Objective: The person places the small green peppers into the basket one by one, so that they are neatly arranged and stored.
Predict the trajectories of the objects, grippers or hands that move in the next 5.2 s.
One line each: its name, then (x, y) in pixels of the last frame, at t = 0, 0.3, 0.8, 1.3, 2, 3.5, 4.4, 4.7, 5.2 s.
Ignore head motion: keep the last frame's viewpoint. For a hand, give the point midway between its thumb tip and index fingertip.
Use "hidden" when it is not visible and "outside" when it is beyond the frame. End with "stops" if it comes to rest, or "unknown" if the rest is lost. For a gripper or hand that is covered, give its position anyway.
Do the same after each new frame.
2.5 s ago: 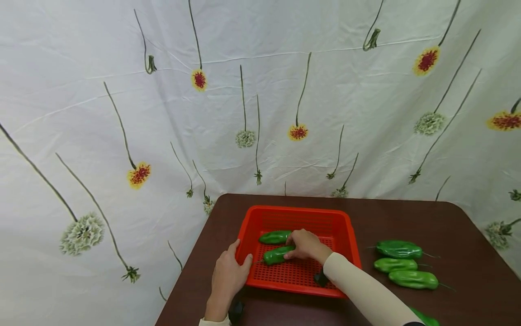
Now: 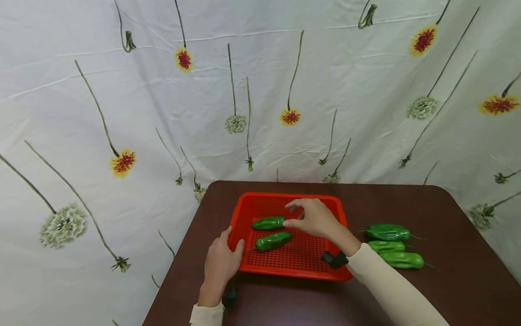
slender dark green pepper: (409, 302) (409, 302) (409, 302) (409, 302) (409, 302) (409, 302) (409, 302) (409, 302) (397, 293)
right hand: (274, 218) (280, 216) (295, 210) (311, 208) (339, 221) (388, 263) (386, 277) (383, 281) (381, 285)

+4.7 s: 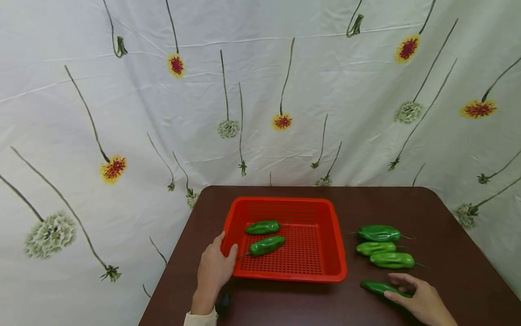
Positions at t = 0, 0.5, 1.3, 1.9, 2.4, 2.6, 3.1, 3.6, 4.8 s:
slender dark green pepper: (384, 290) (384, 290) (384, 292) (390, 283) (390, 259) (385, 248) (362, 230) (344, 222) (289, 218)
right hand: (375, 282) (373, 286) (371, 289) (377, 279) (378, 259) (374, 249) (351, 230) (331, 223) (280, 220)

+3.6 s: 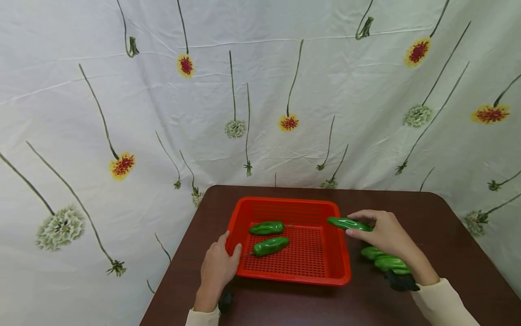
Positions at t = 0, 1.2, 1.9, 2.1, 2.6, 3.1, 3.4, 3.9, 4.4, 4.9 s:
slender dark green pepper: (350, 225) (295, 219) (277, 222) (274, 222) (268, 225) (266, 229) stops
right hand: (335, 225) (284, 221) (266, 224) (263, 224) (257, 225) (255, 229) stops

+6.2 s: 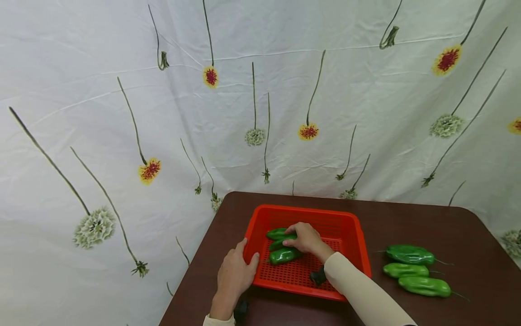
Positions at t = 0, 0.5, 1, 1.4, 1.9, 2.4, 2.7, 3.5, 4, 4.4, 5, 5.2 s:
right hand: (273, 238) (274, 237) (277, 230) (280, 221) (290, 212) (303, 202) (311, 200) (338, 204) (356, 211) (367, 220) (383, 235) (389, 245)

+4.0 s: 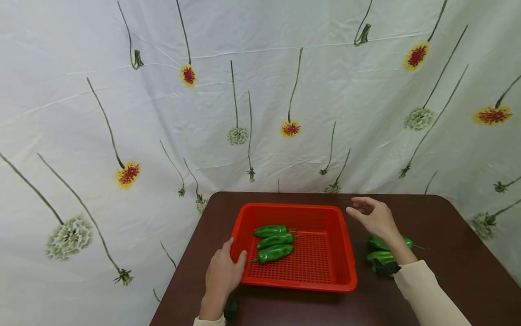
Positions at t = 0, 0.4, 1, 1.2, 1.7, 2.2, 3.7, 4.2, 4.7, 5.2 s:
large light green pepper: (402, 270) (402, 270) (402, 270) (402, 270) (402, 270) (402, 270) (402, 268) (404, 264) (401, 249) (381, 227)
right hand: (338, 204) (349, 213) (364, 226) (370, 236) (389, 251) (398, 261) (395, 269) (396, 266) (392, 249) (372, 224)

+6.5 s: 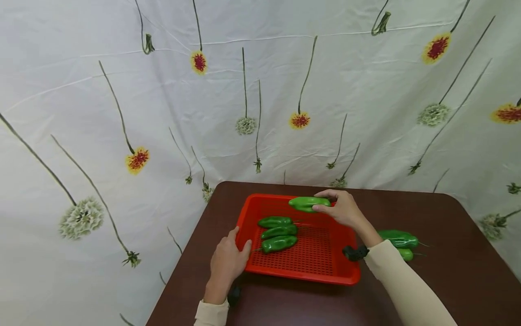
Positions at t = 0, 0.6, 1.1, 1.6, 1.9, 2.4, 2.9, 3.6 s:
large light green pepper: (310, 204) (289, 212) (280, 226) (277, 241) (275, 246) (272, 251) (271, 257) (272, 260)
right hand: (303, 202) (281, 210) (271, 224) (269, 238) (268, 244) (264, 250) (264, 255) (264, 254)

